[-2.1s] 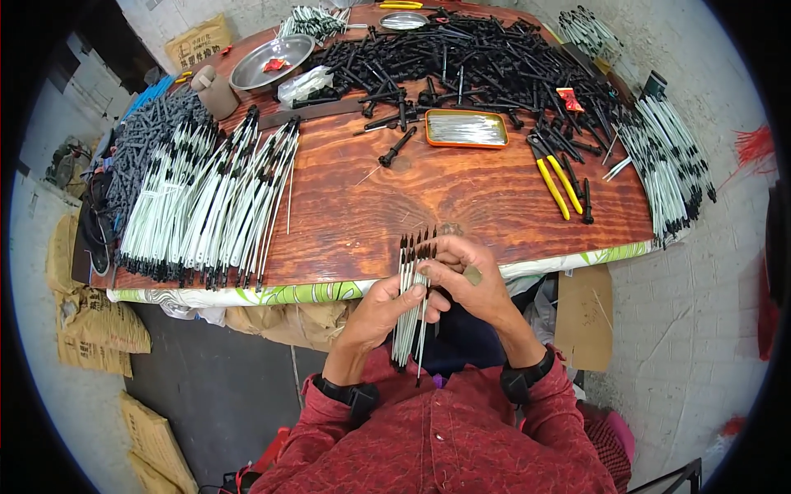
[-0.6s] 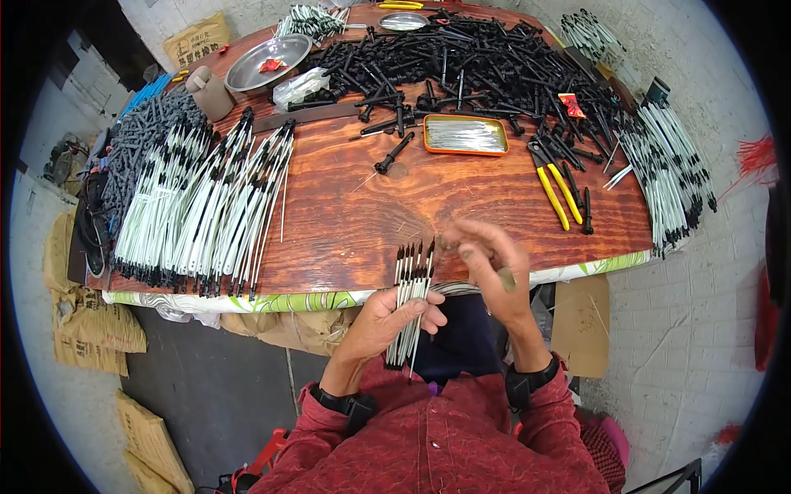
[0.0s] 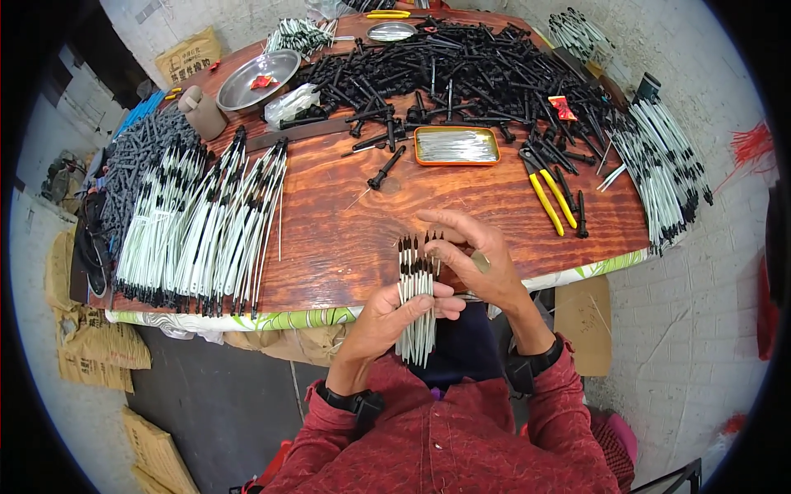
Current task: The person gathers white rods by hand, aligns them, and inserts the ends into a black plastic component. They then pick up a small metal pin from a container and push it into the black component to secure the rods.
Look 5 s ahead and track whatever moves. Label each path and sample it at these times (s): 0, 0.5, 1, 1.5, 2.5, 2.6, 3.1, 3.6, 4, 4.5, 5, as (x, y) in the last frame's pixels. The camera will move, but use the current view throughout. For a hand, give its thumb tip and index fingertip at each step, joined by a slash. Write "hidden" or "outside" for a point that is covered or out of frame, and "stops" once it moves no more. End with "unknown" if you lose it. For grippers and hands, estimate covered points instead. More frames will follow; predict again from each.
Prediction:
bundle of white rods with black tips: (417, 300) (421, 284) (420, 285) (418, 282) (422, 284) (424, 285) (424, 286) stops
left hand: (428, 296)/(450, 291) (432, 283)/(450, 274) (433, 263)/(448, 257) (429, 259)/(442, 250) (440, 262)/(448, 246) (441, 261)/(448, 245) (445, 265)/(454, 249) (447, 267)/(458, 251) (445, 270)/(456, 256) (432, 258)/(455, 254) (429, 253)/(456, 256)
right hand: (433, 245)/(421, 226) (433, 224)/(419, 201) (452, 152)/(451, 147) (452, 148)/(457, 147) (459, 223)/(445, 212) (459, 223)/(446, 213) (462, 225)/(448, 213) (466, 228)/(451, 219) (460, 232)/(444, 223) stops

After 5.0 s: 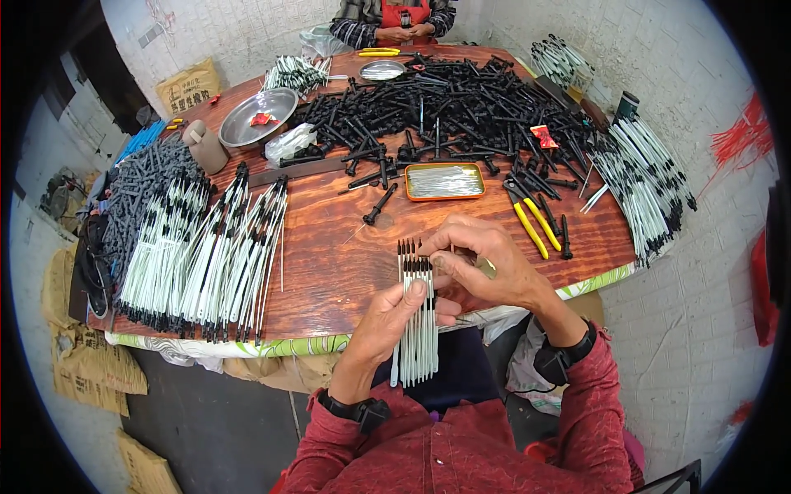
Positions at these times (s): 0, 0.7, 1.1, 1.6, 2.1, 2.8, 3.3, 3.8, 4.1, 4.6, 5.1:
bundle of white rods with black tips: (418, 316) (416, 316) (416, 315) (417, 315) (417, 315) (418, 317) (418, 314) (411, 325) (395, 337) (391, 346) (387, 359)
right hand: (443, 261)/(431, 252) (437, 261)/(430, 251) (434, 261)/(425, 250) (437, 260)/(427, 251) (432, 261)/(426, 250) (420, 262)/(413, 248) (452, 265)/(448, 249) (437, 351)/(406, 289) (406, 397)/(375, 365) (398, 379)/(381, 362) (411, 367)/(384, 363)

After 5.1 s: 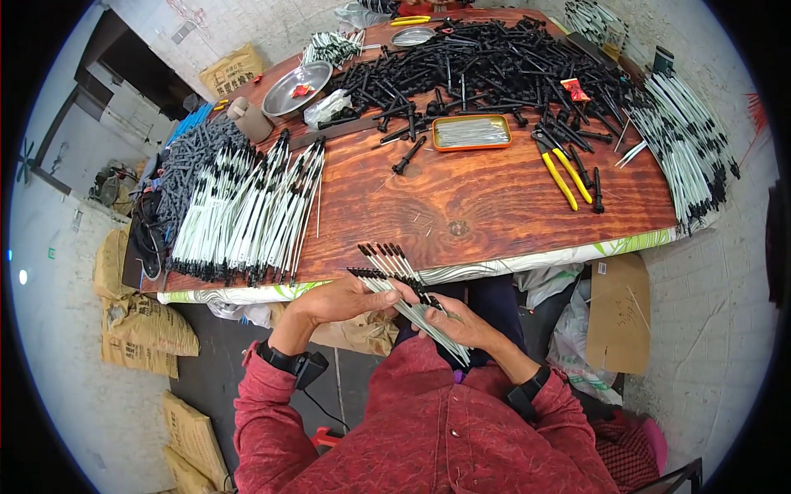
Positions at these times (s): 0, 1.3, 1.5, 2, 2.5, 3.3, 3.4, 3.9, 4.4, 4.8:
left hand: (399, 295)/(408, 302) (418, 292)/(427, 303) (418, 290)/(426, 303) (416, 293)/(436, 289) (415, 287)/(435, 261) (429, 298)/(438, 299) (430, 300)/(438, 300) (434, 297)/(440, 300) (429, 311)/(433, 314) (433, 303)/(438, 305)
right hand: (431, 311)/(412, 310) (430, 297)/(425, 306) (429, 298)/(423, 304) (425, 305)/(424, 306) (445, 294)/(440, 280) (435, 269)/(431, 253) (434, 270)/(431, 254) (428, 266)/(425, 254) (420, 279)/(414, 264) (421, 270)/(414, 257)

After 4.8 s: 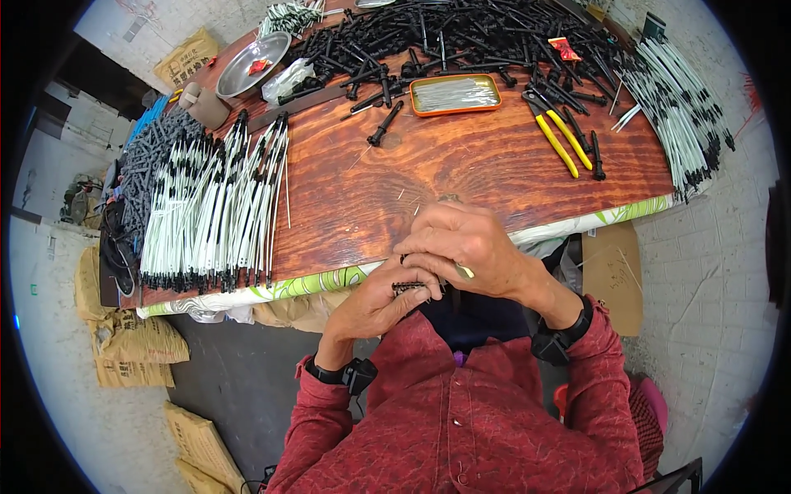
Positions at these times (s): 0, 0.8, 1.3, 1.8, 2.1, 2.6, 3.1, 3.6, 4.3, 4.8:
bundle of white rods with black tips: (412, 285) (419, 283) (418, 278) (409, 273) (401, 276) (381, 279) (386, 275) (387, 274) (396, 281) (398, 281)
thin metal pin: (431, 289) (432, 279) (423, 274) (407, 274) (397, 274) (381, 274) (384, 271) (389, 268) (402, 274) (403, 275)
left hand: (429, 294)/(435, 295) (434, 292)/(447, 275) (427, 288)/(434, 265) (412, 281)/(422, 265) (407, 284)/(424, 254) (384, 284)/(404, 253) (389, 285)/(408, 252) (394, 281)/(411, 248) (405, 290)/(418, 258) (409, 289)/(421, 256)
right hand: (413, 260)/(404, 246) (431, 259)/(417, 243) (428, 252)/(419, 241) (411, 244)/(402, 230) (437, 124)/(435, 119) (451, 104)/(454, 97) (451, 89)/(453, 84) (424, 215)/(418, 213) (423, 244)/(418, 239) (427, 245)/(419, 237)

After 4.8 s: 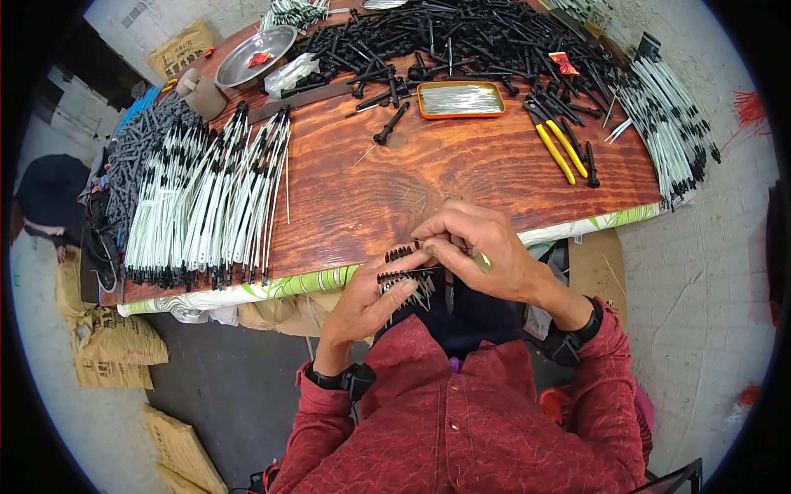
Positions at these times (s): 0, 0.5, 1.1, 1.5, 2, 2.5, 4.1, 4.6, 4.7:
bundle of white rods with black tips: (404, 279) (411, 284) (408, 283) (410, 281) (408, 280) (411, 281) (404, 268) (374, 272) (376, 272)
thin metal pin: (418, 245) (421, 261) (418, 258) (420, 256) (417, 258) hidden hidden hidden hidden
left hand: (416, 286)/(426, 254) (418, 294)/(436, 275) (418, 290)/(429, 274) (420, 288)/(431, 271) (419, 289)/(430, 272) (422, 288)/(431, 274) (408, 264)/(423, 247) (357, 264)/(369, 235) (353, 263)/(364, 234)
right hand: (436, 242)/(429, 234) (438, 260)/(435, 253) (435, 262)/(434, 254) (436, 259)/(436, 251) (433, 260)/(428, 254) (437, 260)/(427, 250) (445, 231)/(442, 225) (450, 232)/(450, 214) (441, 261)/(439, 238)

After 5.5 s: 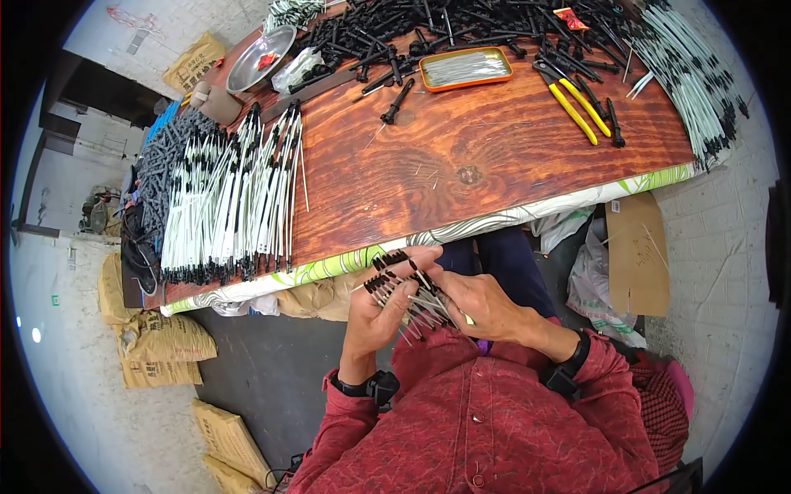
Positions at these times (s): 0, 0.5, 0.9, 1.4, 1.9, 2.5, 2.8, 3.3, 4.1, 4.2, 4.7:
bundle of white rods with black tips: (405, 290) (416, 288) (416, 277) (419, 266) (418, 260) (418, 259) (405, 263) (408, 263) (407, 265) (406, 265) (413, 271)
thin metal pin: (381, 275) (405, 289) (404, 279) (412, 266) (419, 253) (397, 261) (388, 264) (389, 268) (387, 266) (386, 267) (396, 273)
left hand: (417, 287)/(427, 256) (433, 292)/(450, 266) (436, 282)/(450, 252) (433, 270)/(447, 236) (432, 264)/(447, 238) (430, 260)/(444, 238) (419, 265)/(434, 238) (422, 267)/(436, 236) (423, 269)/(437, 236) (423, 270)/(437, 237) (429, 275)/(447, 246)
right hand: (450, 304)/(429, 272) (454, 293)/(434, 274) (453, 288)/(438, 268) (466, 277)/(452, 255) (464, 236)/(455, 220) (464, 196)/(455, 183) (507, 125)/(491, 111) (512, 190)/(494, 158) (507, 218)/(504, 198) (508, 217)/(507, 202) (461, 240)/(445, 224)

